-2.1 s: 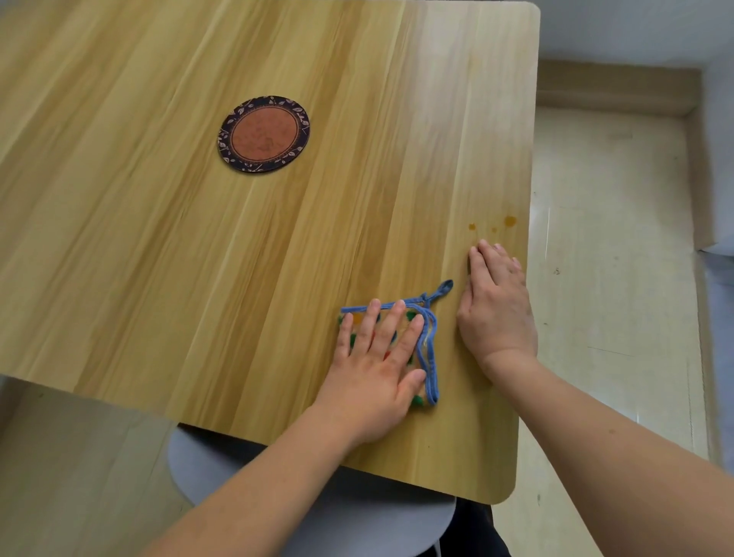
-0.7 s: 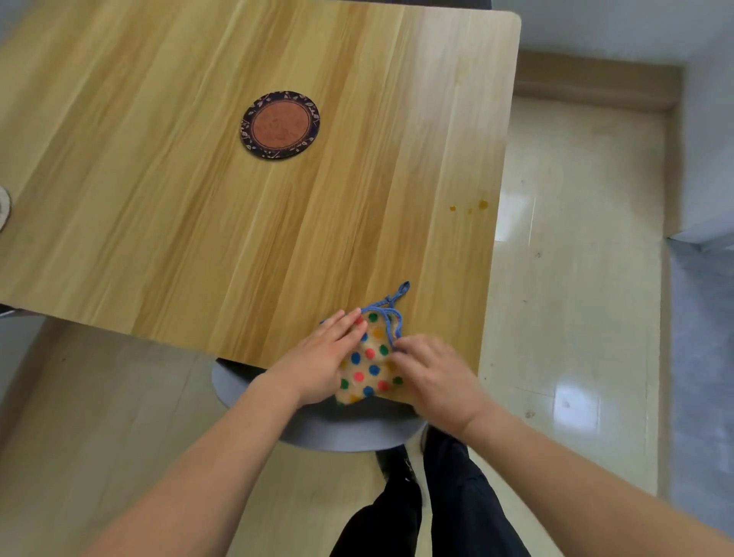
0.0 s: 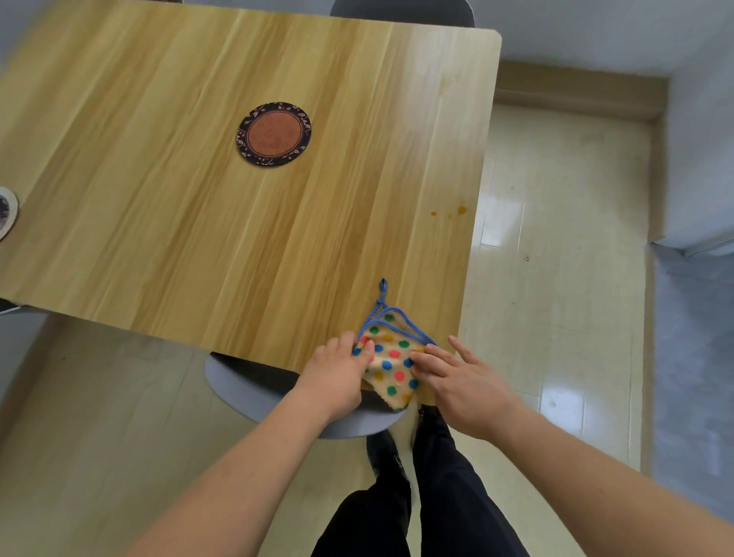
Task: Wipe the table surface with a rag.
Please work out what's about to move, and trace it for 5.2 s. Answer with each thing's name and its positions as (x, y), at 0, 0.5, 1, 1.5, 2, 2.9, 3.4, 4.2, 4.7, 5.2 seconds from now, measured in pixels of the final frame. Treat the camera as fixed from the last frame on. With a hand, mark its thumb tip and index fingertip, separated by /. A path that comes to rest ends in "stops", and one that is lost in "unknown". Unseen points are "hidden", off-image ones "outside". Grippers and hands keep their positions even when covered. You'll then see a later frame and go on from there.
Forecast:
polka-dot rag with blue trim: (392, 357) (412, 355) (431, 288) (431, 286) (437, 267) (444, 226) (445, 211) (445, 188) (451, 170) (459, 147)
left hand: (351, 376)/(369, 334) (381, 377)/(402, 340) (390, 303)/(418, 273) (401, 311)/(416, 275) (406, 293)/(422, 257) (413, 251)/(428, 217) (415, 234)/(429, 203) (415, 208)/(432, 181) (421, 189)/(437, 163) (443, 145)/(441, 127)
right hand: (440, 397)/(426, 381) (433, 386)/(422, 344) (454, 312)/(437, 278) (449, 313)/(442, 277) (460, 290)/(447, 260) (476, 244)/(449, 219) (478, 228)/(450, 207) (485, 202)/(453, 183) (491, 184)/(457, 166) (501, 145)/(461, 144)

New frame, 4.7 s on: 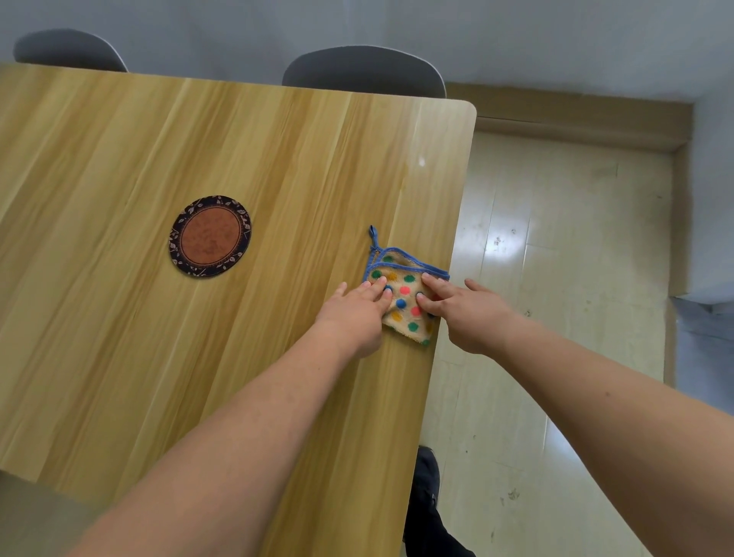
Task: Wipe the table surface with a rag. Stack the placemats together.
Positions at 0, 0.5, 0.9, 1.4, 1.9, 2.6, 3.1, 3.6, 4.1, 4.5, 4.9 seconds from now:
polka-dot rag with blue trim: (405, 296) (421, 258) (429, 226) (427, 183) (424, 154) (449, 59) (470, 52) (496, 1) (389, 214) (250, 370) outside
left hand: (366, 323)/(390, 282) (394, 268)/(394, 241) (438, 254)/(399, 230) (443, 213)/(407, 188) (447, 196)/(413, 178) (470, 112)/(434, 99) (425, 115)/(404, 108) (438, 81)/(433, 88) (345, 230)/(339, 220) (236, 307)/(248, 304) outside
right hand: (451, 318)/(413, 288) (463, 271)/(419, 260) (476, 194)/(456, 163) (475, 196)/(450, 171) (488, 124)/(459, 106) (513, 91)/(483, 89) (483, 91)/(476, 96) (476, 48)/(466, 55) (407, 186)/(396, 187) (306, 275)/(303, 284) outside

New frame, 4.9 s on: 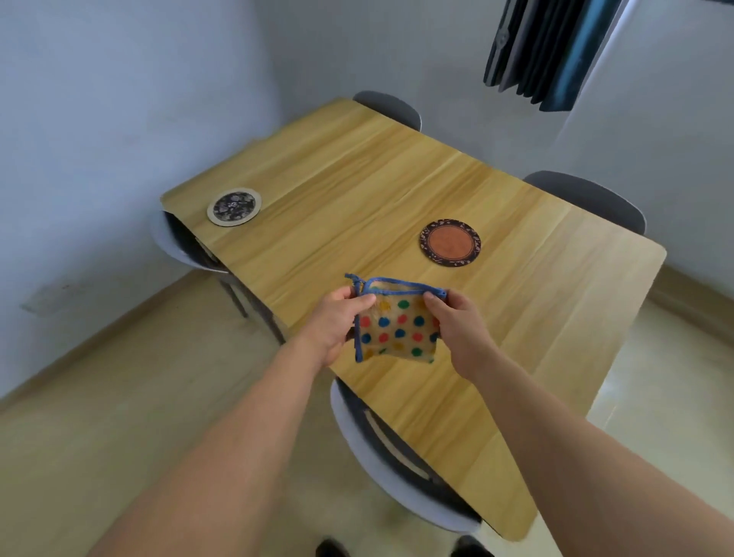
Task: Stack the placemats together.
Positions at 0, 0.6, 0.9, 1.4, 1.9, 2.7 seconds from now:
polka-dot rag with blue trim: (397, 322) (245, 234) (202, 183) (153, 165) (159, 160) (188, 161)
round black floral placemat with beige rim: (234, 207) (234, 207) (234, 207) (234, 207) (234, 207) (330, 188)
left hand: (373, 299)/(376, 298) (261, 242)/(265, 240) (220, 197)/(225, 196) (179, 176)/(183, 177) (184, 169)/(191, 166) (321, 168)/(326, 171)
right hand: (426, 295)/(419, 296) (302, 231)/(298, 232) (254, 189)/(255, 197) (198, 192)/(201, 192) (218, 194)/(235, 201) (338, 193)/(348, 195)

